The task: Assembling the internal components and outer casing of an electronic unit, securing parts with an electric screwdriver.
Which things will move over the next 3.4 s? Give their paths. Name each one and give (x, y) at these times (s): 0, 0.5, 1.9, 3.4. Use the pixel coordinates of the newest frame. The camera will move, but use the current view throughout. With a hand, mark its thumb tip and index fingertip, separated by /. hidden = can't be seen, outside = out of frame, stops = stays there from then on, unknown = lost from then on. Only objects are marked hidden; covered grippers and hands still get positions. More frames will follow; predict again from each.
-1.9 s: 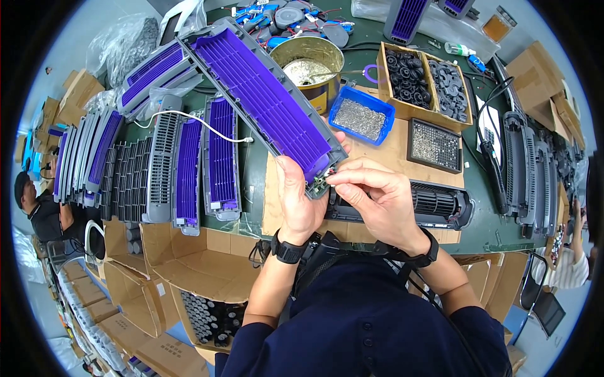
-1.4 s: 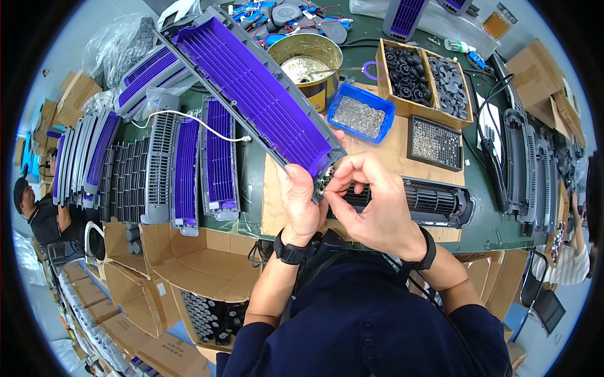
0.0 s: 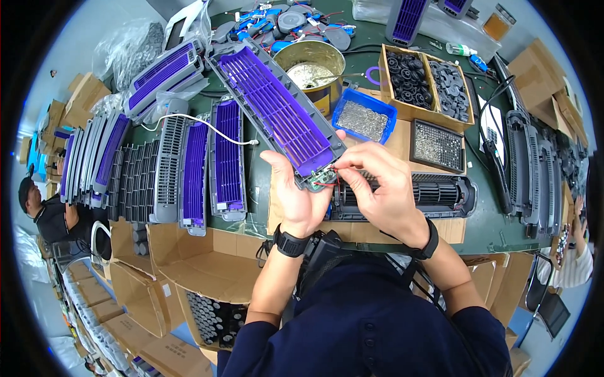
gray front cover with purple grille: (276, 111) (289, 114) (295, 108) hidden
gray vented rear casing with fan rotor: (415, 196) (415, 196) (415, 196) (471, 204)
left hand: (255, 154)/(308, 117) (280, 148)/(313, 121) (321, 194)/(306, 147) (428, 278)/(459, 226)
right hand: (345, 169)/(345, 162) (336, 166)/(342, 131) (333, 171)/(338, 124) unknown

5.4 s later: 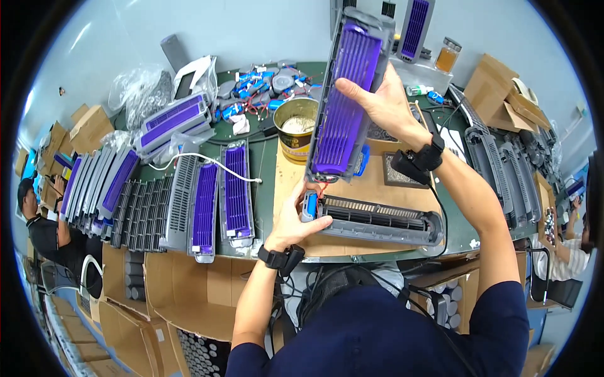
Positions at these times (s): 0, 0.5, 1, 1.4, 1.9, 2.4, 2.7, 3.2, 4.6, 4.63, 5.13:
gray front cover with purple grille: (346, 99) (318, 123) (349, 135) (400, 163) (379, 187) (365, 200) (347, 216) (223, 246) (181, 223) (181, 222) (178, 218)
gray vented rear casing with fan rotor: (373, 220) (376, 221) (377, 245) (383, 232) (391, 218) (387, 229) (334, 224) (222, 211) hidden hidden hidden
white charging cable: (205, 157) (205, 157) (205, 157) (205, 157) (205, 157) (205, 157) (205, 157) (205, 157) (191, 145) (190, 145) (181, 148)
left hand: (331, 222)/(311, 170) (345, 203)/(306, 148) (326, 231)/(341, 192) (336, 246)/(338, 196) (354, 218)/(334, 170) (352, 203)/(326, 168) (317, 216)/(304, 183) (190, 266)/(160, 222) (206, 212)/(181, 207) (208, 211)/(183, 206) (209, 206)/(191, 203)
right hand: (339, 84)/(360, 62) (322, 106)/(343, 73) (336, 178)/(313, 188) (401, 184)/(366, 166) (403, 217)/(371, 178) (371, 234)/(357, 171) (396, 254)/(373, 189) (308, 263)/(276, 216) (236, 178)/(237, 177) (239, 178)/(239, 176) (241, 174)/(242, 174)

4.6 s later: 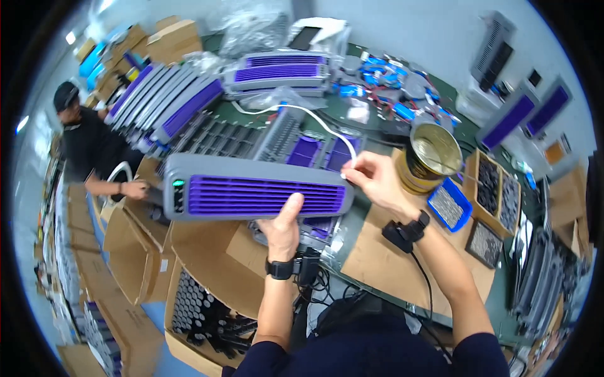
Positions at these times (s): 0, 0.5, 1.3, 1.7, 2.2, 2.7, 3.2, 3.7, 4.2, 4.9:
gray front cover with purple grille: (260, 193) (258, 188) (259, 185) (259, 186) (270, 204) (381, 234) (440, 258) (440, 258) (440, 256) (437, 269)
gray vented rear casing with fan rotor: hidden hidden hidden hidden hidden (380, 197) hidden hidden hidden (435, 230)
white charging cable: (304, 109) (297, 107) (298, 106) (299, 106) (310, 114) (314, 125) stops
left hand: (298, 196)/(268, 176) (304, 194)/(281, 177) (305, 191)/(284, 176) (304, 191)/(283, 176) (305, 210)/(279, 182) (367, 237)/(334, 178) (438, 254)/(408, 208) (441, 255)/(410, 210) (440, 251)/(409, 208) (436, 278)/(421, 217)
right hand: (343, 173)/(345, 171) (349, 170)/(348, 170) (350, 168)/(349, 167) (349, 168)/(348, 166) (368, 158)/(367, 146) (448, 244)/(438, 235) (482, 277)/(475, 268) (485, 275)/(474, 267) (485, 275)/(473, 266) (462, 301)/(463, 262)

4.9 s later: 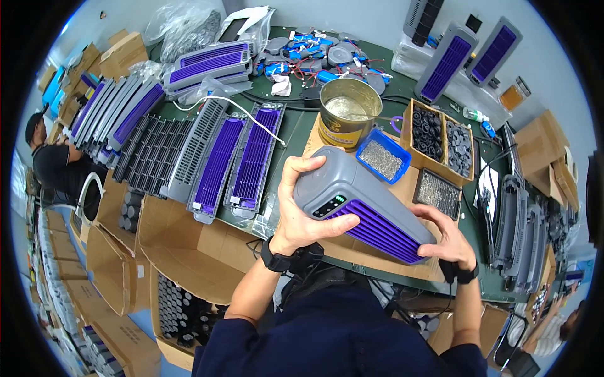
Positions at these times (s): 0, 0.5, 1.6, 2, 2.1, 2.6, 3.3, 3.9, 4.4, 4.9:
gray front cover with purple grille: (370, 219) (361, 217) (367, 234) hidden hidden hidden hidden hidden hidden hidden
gray vented rear casing with fan rotor: (370, 181) (366, 191) (366, 203) (383, 217) (386, 218) (387, 224) stops
left hand: (358, 223)/(323, 160) (329, 205)/(293, 154) (342, 215)/(322, 151) (341, 223)/(359, 192) (344, 220)/(363, 192) (370, 151)/(368, 151) (354, 167)/(355, 164) (327, 221)/(328, 214) (338, 226)/(338, 217) (328, 213)/(326, 205)
right hand: (417, 254)/(412, 212) (428, 231)/(412, 216) (413, 259)/(402, 210) (418, 255)/(428, 210) (422, 247)/(429, 208) (392, 159)/(392, 158) (390, 160)/(391, 162) (359, 179)/(355, 174) (357, 180)/(352, 167) (375, 169)/(368, 162)

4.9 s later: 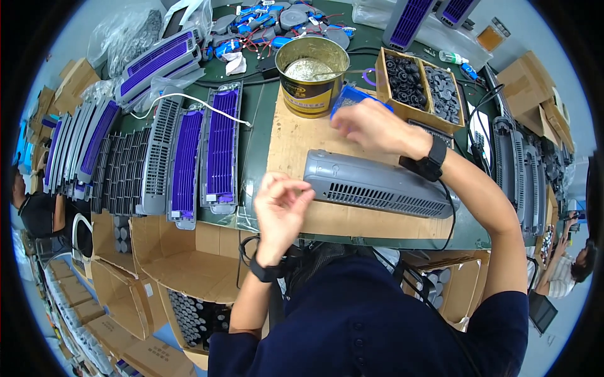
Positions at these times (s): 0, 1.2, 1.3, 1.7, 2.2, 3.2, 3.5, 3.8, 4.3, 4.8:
left hand: (312, 190)/(308, 183) (352, 118)/(350, 116) (353, 119)/(350, 116) (356, 123)/(353, 119) (359, 117)/(355, 114) (366, 132)/(368, 128) (380, 212)/(379, 212) (381, 213)/(377, 215) (383, 211)/(376, 215) (386, 210)/(379, 212)
right hand: (354, 132)/(345, 126) (393, 161)/(392, 159) (394, 163)/(393, 160) (394, 167)/(391, 165) (394, 161)/(388, 157) (397, 169)/(389, 161) stops

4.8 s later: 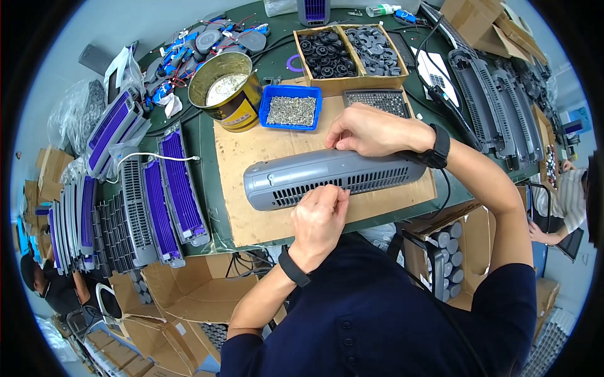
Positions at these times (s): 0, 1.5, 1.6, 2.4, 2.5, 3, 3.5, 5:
black electric screwdriver: (453, 115) (453, 115) (453, 115) (453, 115) (453, 115) (453, 115) (453, 115) (468, 141)
left hand: (346, 193)/(338, 199) (284, 114)/(280, 110) (284, 114)/(280, 111) (393, 127)/(395, 125) (391, 132)/(393, 127) (390, 136)/(395, 134) (390, 136)/(396, 134) (369, 175)/(389, 131)
right hand: (341, 146)/(332, 144) (317, 90)/(309, 86) (325, 93)/(318, 88) (406, 184)/(417, 177) (405, 184)/(417, 178) (402, 186)/(414, 179) (407, 183)/(417, 176) (507, 162)/(441, 129)

